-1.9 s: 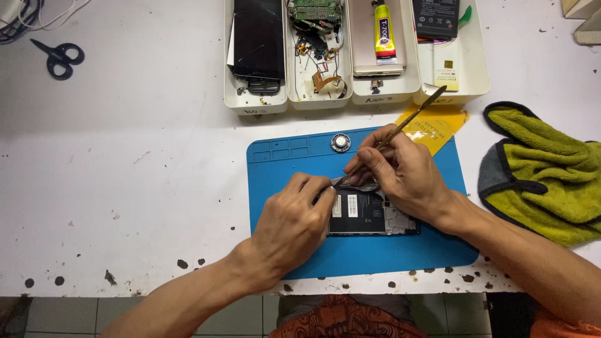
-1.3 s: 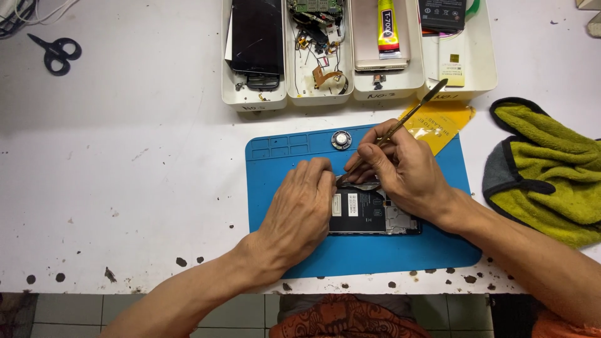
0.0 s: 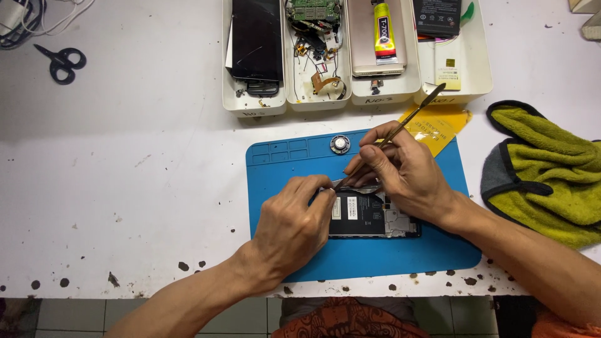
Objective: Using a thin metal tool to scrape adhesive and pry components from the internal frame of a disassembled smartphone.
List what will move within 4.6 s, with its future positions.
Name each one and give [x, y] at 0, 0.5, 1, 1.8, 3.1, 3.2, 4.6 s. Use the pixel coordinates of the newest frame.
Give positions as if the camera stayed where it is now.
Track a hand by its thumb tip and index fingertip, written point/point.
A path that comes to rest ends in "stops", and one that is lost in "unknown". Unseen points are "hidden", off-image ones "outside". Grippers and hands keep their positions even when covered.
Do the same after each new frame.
thin gold metal pry tool: [393, 134] [398, 133] [389, 130] [403, 150] [419, 187] [417, 188] [406, 147]
left hand: [328, 194]/[331, 195] [328, 191]/[328, 195] [334, 235]/[326, 194] [335, 248]/[325, 199] [336, 241]/[327, 206] [336, 241]/[327, 206] [329, 199]/[331, 200]
right hand: [363, 151]/[359, 144] [364, 152]/[360, 147] [359, 148]/[355, 148] [369, 176]/[364, 169] [370, 193]/[370, 183] [367, 195]/[368, 184] [364, 167]/[361, 160]

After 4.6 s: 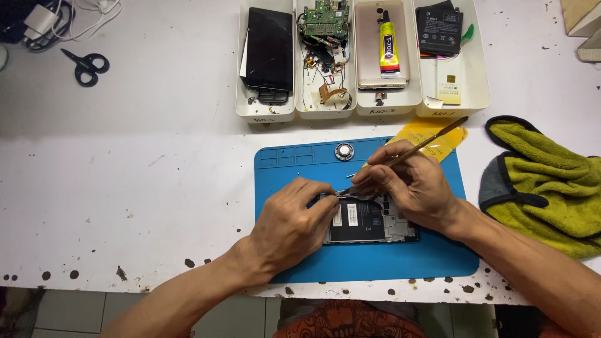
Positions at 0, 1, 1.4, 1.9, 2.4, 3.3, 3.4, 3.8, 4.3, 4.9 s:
thin gold metal pry tool: [408, 155] [401, 162] [405, 162] [403, 162] [399, 163] [399, 157] [399, 160] [400, 165] [398, 169] [400, 174]
left hand: [334, 203]/[336, 203] [332, 202]/[330, 204] [327, 205]/[329, 207] [327, 204]/[329, 208] [328, 200]/[328, 207] [343, 198]/[338, 212] [343, 201]/[338, 216] [346, 204]/[338, 218] [366, 256]/[345, 200] [361, 246]/[343, 208]
right hand: [368, 173]/[364, 166] [361, 179]/[358, 176] [363, 181]/[360, 178] [361, 181]/[359, 179] [356, 180]/[354, 182] [358, 177]/[354, 175] [358, 177]/[355, 174] [359, 181]/[357, 177] [361, 192]/[360, 182] [361, 195]/[360, 185]

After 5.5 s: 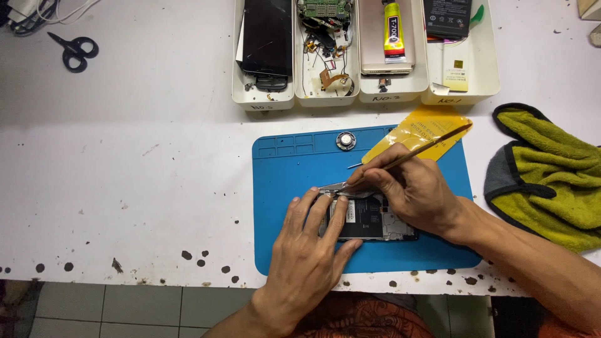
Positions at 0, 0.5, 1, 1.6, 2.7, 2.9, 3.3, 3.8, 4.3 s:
thin gold metal pry tool: [408, 156] [448, 125] [427, 133] [417, 149] [408, 129] [424, 128] [407, 130] [334, 175] [528, 258]
disassembled smartphone frame: [364, 216] [365, 216] [366, 215] [361, 223] [363, 168] [361, 163] [364, 182] [339, 229] [341, 226]
yellow 9D plastic film: [418, 137] [418, 137] [418, 137] [427, 148] [467, 143] [465, 144] [469, 142] [460, 155] [457, 153]
left hand: [361, 240]/[344, 198] [337, 241]/[335, 184] [340, 244]/[342, 190] [338, 215]/[353, 209] [354, 197]/[357, 197] [351, 191]/[354, 190] [369, 224]/[371, 224] [336, 266]/[326, 258] [351, 247]/[340, 234]
right hand: [367, 176]/[365, 170] [419, 143]/[404, 140] [405, 146]/[399, 154] [397, 181]/[380, 140] [391, 141]/[383, 135] [393, 140]/[390, 119] [385, 149]/[374, 114] [319, 204]/[306, 181] [559, 254]/[465, 235]

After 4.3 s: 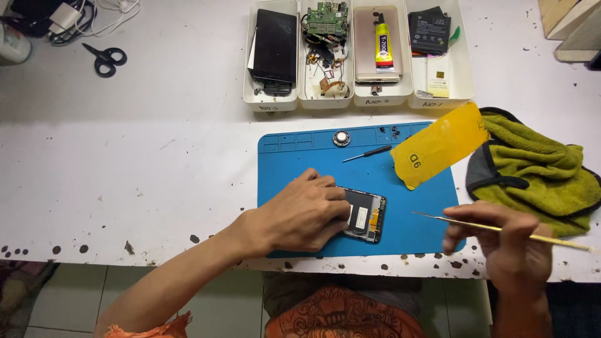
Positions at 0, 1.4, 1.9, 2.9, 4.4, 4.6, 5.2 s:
thin gold metal pry tool: [502, 230] [445, 261] [423, 253] [438, 264] [443, 254] [440, 262] [442, 268]
disassembled smartphone frame: [340, 211] [341, 202] [340, 189] [340, 208] stops
left hand: [348, 230]/[338, 220] [359, 209]/[348, 214] [382, 220]/[362, 212] [352, 222]/[350, 221] [365, 222]/[353, 217] [359, 210]/[341, 214] [359, 216]/[360, 215]
right hand: [525, 219]/[450, 217] [398, 249]/[387, 233] [402, 249]/[394, 224] [398, 254]/[388, 238] [406, 248]/[393, 229] [402, 254]/[391, 234] [399, 254]/[387, 236]

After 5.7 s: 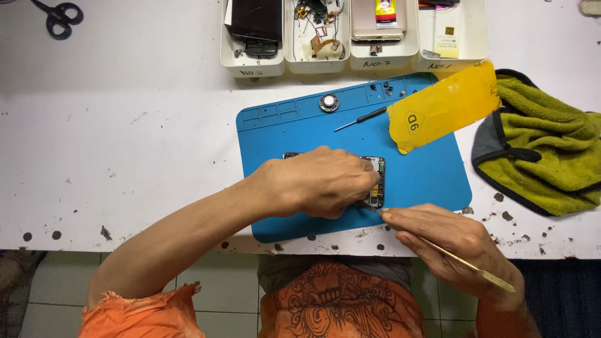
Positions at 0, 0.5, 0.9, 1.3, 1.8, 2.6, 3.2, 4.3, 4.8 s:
left hand: [348, 189]/[345, 193] [347, 192]/[338, 196] [345, 195]/[340, 196] [343, 196]/[339, 197] [347, 192]/[337, 196] [351, 194]/[340, 201] [352, 193]/[340, 194] [340, 196]/[334, 198] [339, 198]/[333, 198]
right hand: [398, 238]/[384, 218] [397, 232]/[387, 211] [393, 236]/[380, 216] [401, 226]/[385, 207] [389, 235]/[378, 215] [391, 232]/[384, 211] stops

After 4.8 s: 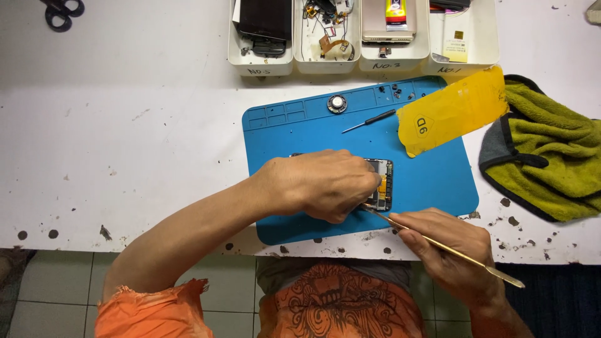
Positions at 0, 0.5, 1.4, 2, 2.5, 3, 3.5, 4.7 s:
left hand: [346, 201]/[341, 201] [345, 198]/[338, 201] [362, 187]/[346, 193] [354, 195]/[333, 192] [369, 194]/[358, 212] [352, 195]/[347, 194] [357, 199]/[352, 195] [325, 215]/[334, 194]
right hand: [399, 233]/[394, 216] [401, 228]/[391, 213] [392, 236]/[389, 216] [391, 234]/[387, 215] [394, 225]/[395, 228] [389, 234]/[386, 223] [395, 229]/[390, 216] [384, 240]/[368, 222]

